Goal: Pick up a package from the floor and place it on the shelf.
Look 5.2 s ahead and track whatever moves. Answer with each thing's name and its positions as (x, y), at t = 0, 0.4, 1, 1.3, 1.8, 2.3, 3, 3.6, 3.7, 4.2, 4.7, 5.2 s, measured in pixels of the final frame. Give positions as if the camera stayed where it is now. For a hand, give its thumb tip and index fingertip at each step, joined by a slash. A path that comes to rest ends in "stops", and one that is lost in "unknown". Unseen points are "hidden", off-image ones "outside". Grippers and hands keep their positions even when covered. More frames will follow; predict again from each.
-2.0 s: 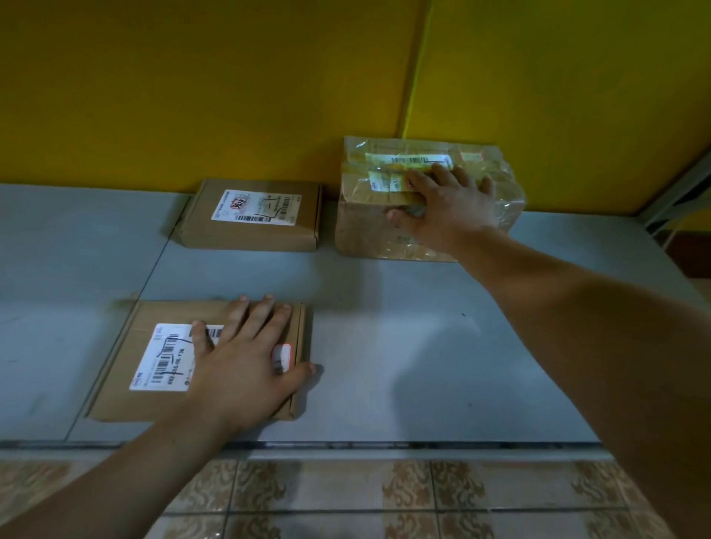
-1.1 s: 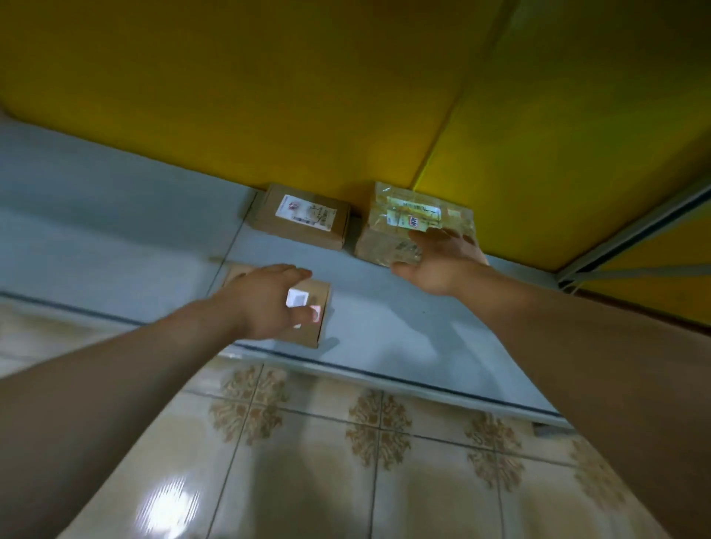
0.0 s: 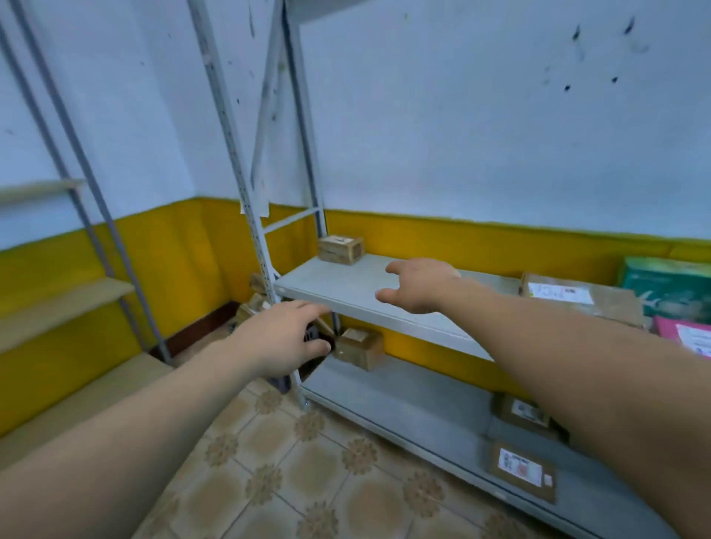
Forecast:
large printed cardboard box with red-marked label: hidden (265, 282) (265, 282) (265, 282) (265, 282) (265, 282) (268, 272) (274, 280) (272, 275) (246, 239) (224, 216) (194, 219)
left hand: (334, 339)/(332, 298) (307, 288)/(303, 262) (185, 273)/(183, 258) (186, 261)/(185, 248) (192, 250)/(191, 242) (202, 246)/(206, 242) (249, 267)/(253, 266) (257, 271)/(260, 268) (255, 265)/(256, 262) (230, 230)/(232, 226) (207, 212)/(214, 206) (179, 217)/(184, 211)
right hand: (375, 289)/(385, 263) (338, 241)/(345, 224) (209, 245)/(220, 234) (197, 240)/(206, 232) (211, 235)/(220, 232) (238, 242)/(250, 244) (274, 266)/(283, 270) (280, 273)/(296, 275) (277, 268)/(294, 270) (251, 232)/(268, 235) (225, 217)/(242, 213) (197, 214)/(215, 209)

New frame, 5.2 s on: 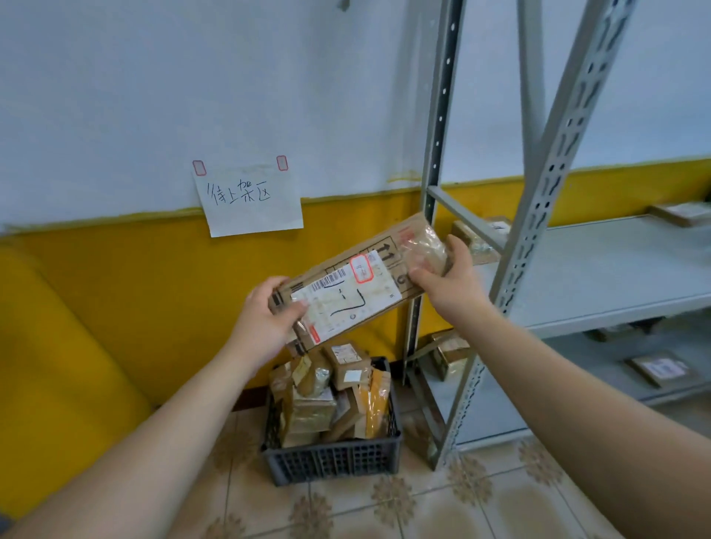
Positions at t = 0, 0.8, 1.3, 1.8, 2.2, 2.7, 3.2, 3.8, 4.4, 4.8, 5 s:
large printed cardboard box with red-marked label: (358, 283) (704, 436) hidden hidden outside outside outside outside outside outside outside
left hand: (305, 296)/(292, 271) (587, 473)/(611, 438) unknown
right hand: (410, 265)/(444, 235) outside unknown

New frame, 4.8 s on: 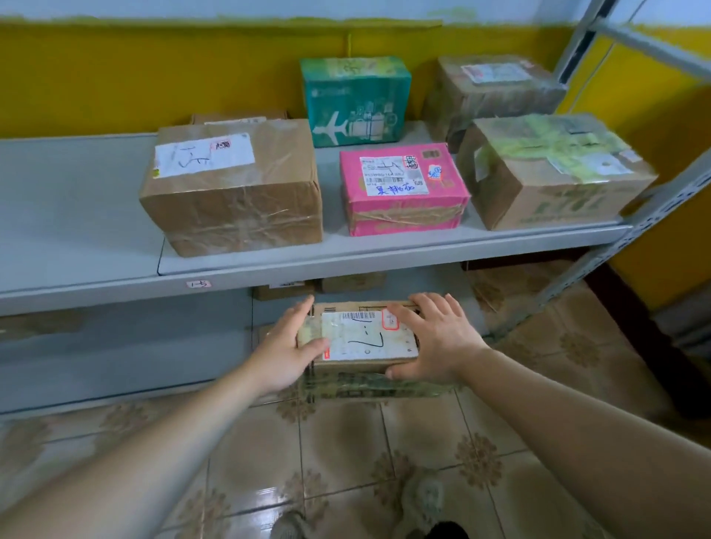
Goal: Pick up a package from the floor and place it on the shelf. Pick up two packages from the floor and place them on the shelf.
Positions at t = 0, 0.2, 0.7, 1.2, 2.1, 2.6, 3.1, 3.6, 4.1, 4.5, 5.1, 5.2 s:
large printed cardboard box with red-marked label: (375, 347) (374, 329) (373, 344) (371, 347) (352, 341) (352, 341) (352, 341) hidden hidden hidden hidden hidden
left hand: (329, 336)/(313, 293) (337, 335)/(322, 301) (329, 326)/(321, 311) (313, 338)/(300, 325) (312, 342)/(296, 326) (273, 416)/(248, 369) unknown
right hand: (384, 370)/(387, 300) (379, 350)/(381, 298) (376, 336)/(374, 302) (368, 332)/(361, 301) (356, 325)/(355, 292) (325, 375)/(325, 323) unknown

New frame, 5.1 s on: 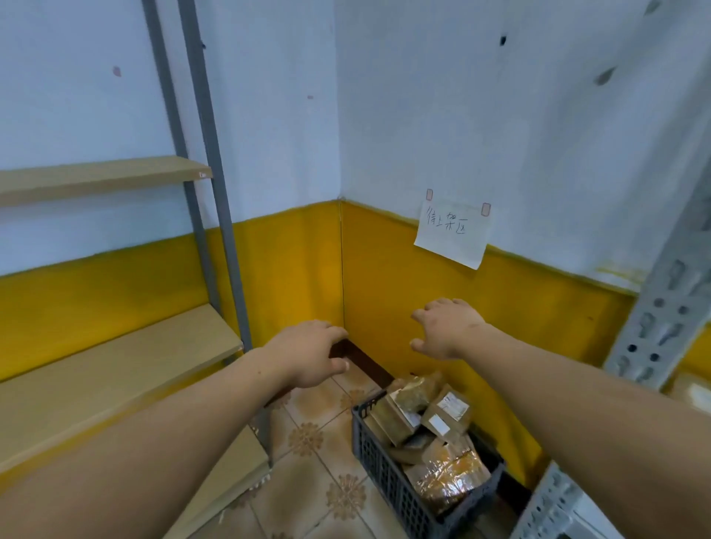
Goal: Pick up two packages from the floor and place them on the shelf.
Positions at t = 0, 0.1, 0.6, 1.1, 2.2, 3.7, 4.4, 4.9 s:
tape-wrapped brown parcel marked 9-1: (413, 393) (413, 393) (413, 393) (413, 393) (422, 396) (434, 395) (400, 314) (387, 276)
small brown box with blue-and-white label marked 1-7: (447, 413) (447, 413) (447, 413) (447, 413) (455, 409) (468, 414) (435, 334) (420, 319)
left hand: (351, 360)/(349, 326) (353, 346)/(352, 319) (375, 337)/(383, 327) (397, 359)/(397, 357) (425, 392)/(411, 388) (426, 401)/(429, 382) (392, 315)/(398, 293) (376, 282)/(387, 244)
right hand: (407, 338)/(412, 311) (406, 333)/(412, 309) (421, 346)/(437, 341) (449, 374)/(462, 376) (456, 402)/(485, 400) (470, 406)/(491, 410) (440, 329)/(469, 332) (433, 317)/(485, 311)

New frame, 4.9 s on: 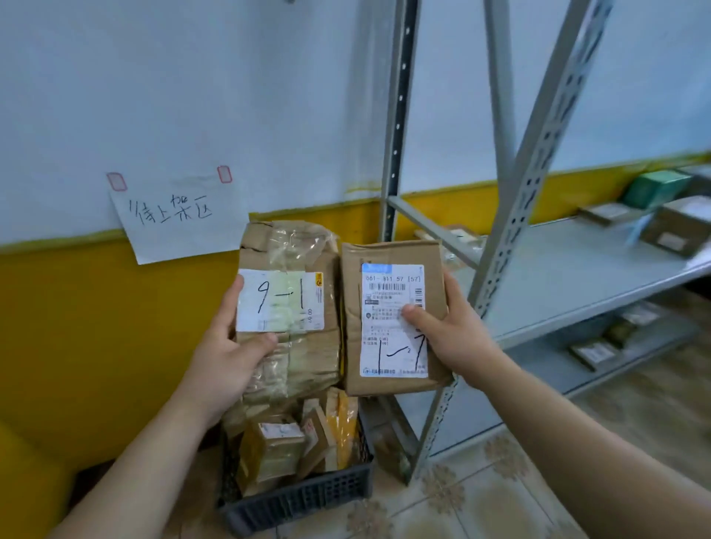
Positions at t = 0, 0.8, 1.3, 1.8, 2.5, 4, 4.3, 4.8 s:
tape-wrapped brown parcel marked 9-1: (288, 311) outside outside outside outside (564, 390) (515, 409) (491, 412)
small brown box with blue-and-white label marked 1-7: (396, 318) outside outside outside outside (573, 376) (524, 393) (511, 395)
left hand: (275, 333)/(244, 271) (703, 383)/(670, 306) outside outside outside/(701, 211) (552, 407)/(519, 387) (502, 421)/(479, 402) (474, 418)/(459, 398)
right hand: (403, 304)/(429, 262) outside outside outside outside (573, 366)/(562, 354) (525, 385)/(518, 373) (510, 386)/(506, 368)

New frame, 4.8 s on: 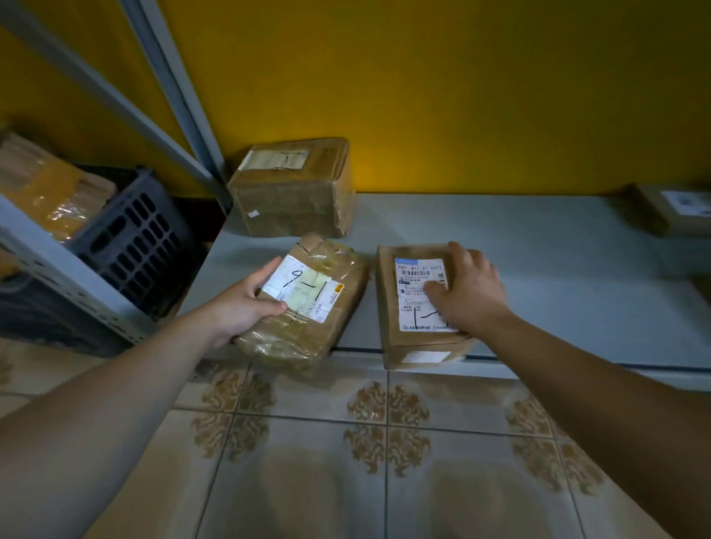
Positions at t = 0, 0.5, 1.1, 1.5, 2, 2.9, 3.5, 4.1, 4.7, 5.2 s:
tape-wrapped brown parcel marked 9-1: (304, 301) (303, 293) (274, 271) (272, 273) (260, 286) (282, 283) hidden hidden hidden hidden
small brown box with blue-and-white label marked 1-7: (424, 303) (423, 293) (422, 292) (421, 291) (423, 293) (591, 308) outside hidden outside outside
left hand: (284, 308)/(282, 258) (337, 321)/(294, 264) (314, 264)/(292, 237) (323, 262)/(297, 228) (317, 271)/(291, 239) (564, 300)/(549, 260) outside unknown
right hand: (428, 281)/(449, 242) (383, 281)/(408, 249) (385, 281)/(411, 251) (386, 282)/(411, 250) (386, 281)/(410, 252) (616, 321)/(655, 316) outside unknown

